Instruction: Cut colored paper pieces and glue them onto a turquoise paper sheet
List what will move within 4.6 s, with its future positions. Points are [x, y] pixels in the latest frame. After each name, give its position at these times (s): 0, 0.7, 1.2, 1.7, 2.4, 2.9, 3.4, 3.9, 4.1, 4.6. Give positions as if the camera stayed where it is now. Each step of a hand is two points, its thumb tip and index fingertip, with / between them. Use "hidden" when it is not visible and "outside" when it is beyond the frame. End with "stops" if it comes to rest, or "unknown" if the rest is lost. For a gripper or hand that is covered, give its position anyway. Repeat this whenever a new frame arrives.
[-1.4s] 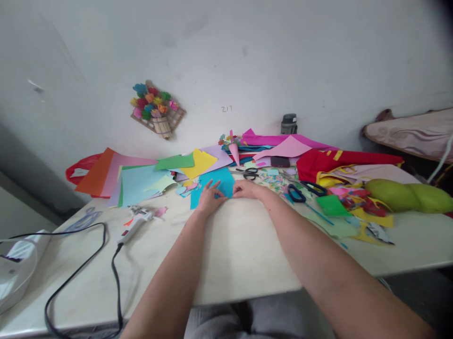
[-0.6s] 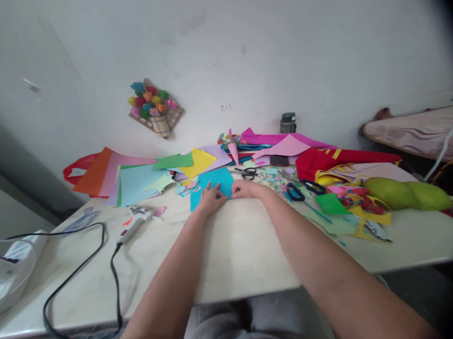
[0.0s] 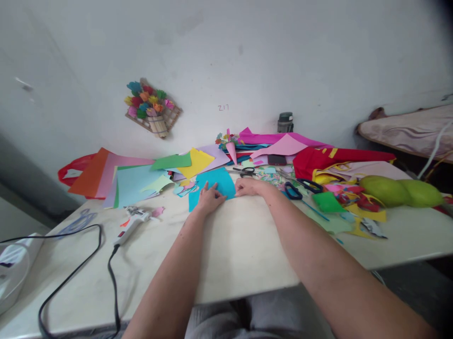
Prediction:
left hand: [226, 198]/[222, 201] [226, 197]/[221, 201] [225, 198]/[220, 193] [225, 198]/[217, 192] [200, 210]/[198, 204] [203, 210]/[199, 208] [205, 207]/[202, 207] [204, 206]/[200, 209] [204, 206]/[200, 209] [204, 207]/[199, 199]
right hand: [237, 196]/[239, 197] [238, 196]/[242, 196] [238, 197]/[236, 177] [229, 184]/[225, 175] [217, 201]/[216, 201] [214, 203]/[216, 202] stops

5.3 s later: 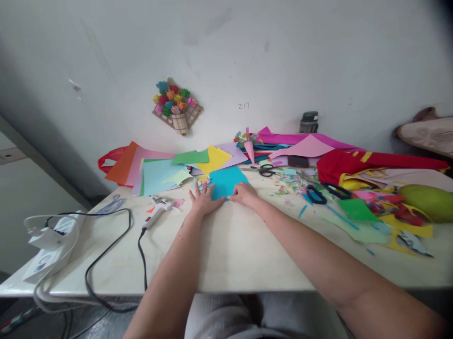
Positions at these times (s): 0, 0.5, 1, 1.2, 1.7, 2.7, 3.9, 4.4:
left hand: [224, 199]/[214, 185] [220, 202]/[209, 188] [211, 202]/[202, 187] [207, 199]/[204, 191] [213, 203]/[208, 205] [215, 200]/[206, 188] [215, 199]/[206, 184] [219, 200]/[211, 186]
right hand: [227, 197]/[234, 196] [228, 197]/[234, 196] [219, 200]/[217, 200] [217, 200]/[217, 200] [216, 201]/[219, 203] [217, 201]/[219, 200] [224, 199]/[221, 198] [226, 198]/[229, 182]

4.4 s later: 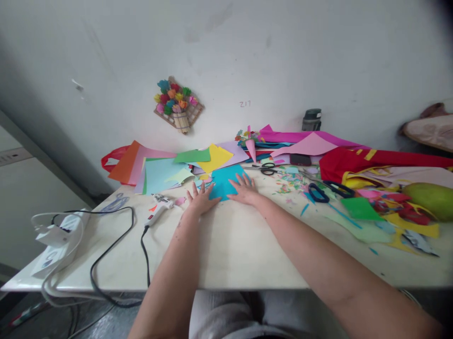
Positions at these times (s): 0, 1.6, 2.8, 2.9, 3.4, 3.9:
left hand: [221, 198]/[212, 185] [241, 202]/[243, 190] [224, 186]/[228, 178] [220, 185]/[226, 177] [228, 193]/[228, 193] [231, 196]/[231, 197]

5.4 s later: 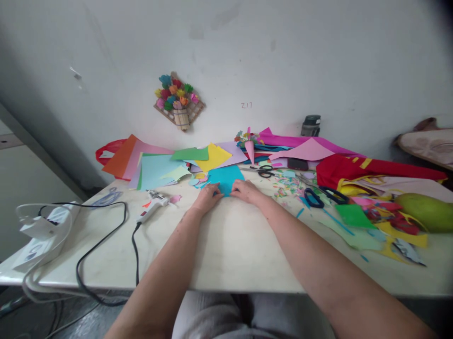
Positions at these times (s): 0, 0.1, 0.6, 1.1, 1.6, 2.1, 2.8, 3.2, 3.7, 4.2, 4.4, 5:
left hand: [223, 195]/[221, 197] [223, 194]/[221, 196] [222, 194]/[220, 197] [221, 194]/[218, 196] [222, 198]/[229, 194] [232, 204]/[231, 201] [238, 202]/[237, 194] [239, 203]/[236, 193] [243, 203]/[238, 193] [243, 203]/[237, 194] [243, 203]/[237, 195] [207, 199]/[208, 196]

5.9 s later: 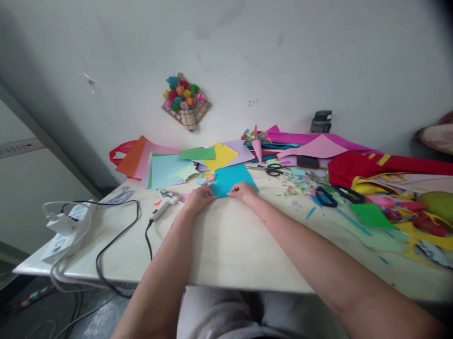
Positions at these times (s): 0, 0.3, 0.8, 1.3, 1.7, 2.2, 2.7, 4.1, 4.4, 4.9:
left hand: [216, 197]/[213, 198] [216, 197]/[212, 198] [214, 196]/[210, 199] [213, 197]/[209, 199] [213, 196]/[207, 197] [219, 200]/[224, 191] [226, 203]/[221, 195] [215, 195]/[208, 184] [215, 191]/[204, 193] [218, 192]/[210, 194]
right hand: [228, 194]/[230, 195] [228, 194]/[232, 195] [227, 193]/[232, 195] [226, 193]/[232, 194] [227, 193]/[233, 193] [227, 193]/[233, 190] [227, 193]/[234, 191] [237, 193]/[236, 190] [242, 184]/[240, 184] [250, 189]/[257, 184]

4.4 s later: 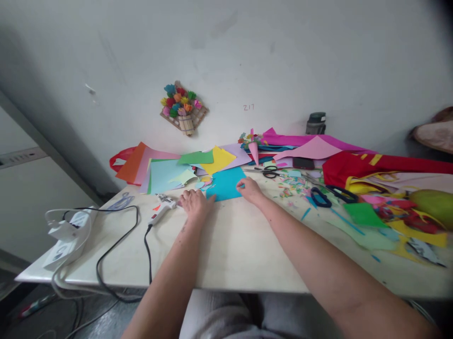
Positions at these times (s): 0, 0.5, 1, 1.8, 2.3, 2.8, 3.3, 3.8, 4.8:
turquoise paper sheet: [227, 184] [230, 185] [230, 179] [224, 177] [221, 178] [220, 177] [238, 173] stops
left hand: [213, 195]/[203, 197] [216, 196]/[208, 198] [213, 177]/[202, 174] [222, 178]/[219, 183] [217, 180]/[217, 181] [214, 180]/[215, 179] [223, 181]/[224, 180] [225, 182]/[224, 183] [222, 185]/[223, 184]
right hand: [239, 188]/[237, 188] [247, 192]/[254, 186] [249, 177]/[256, 184] [237, 180]/[239, 184] [233, 185]/[235, 189] unknown

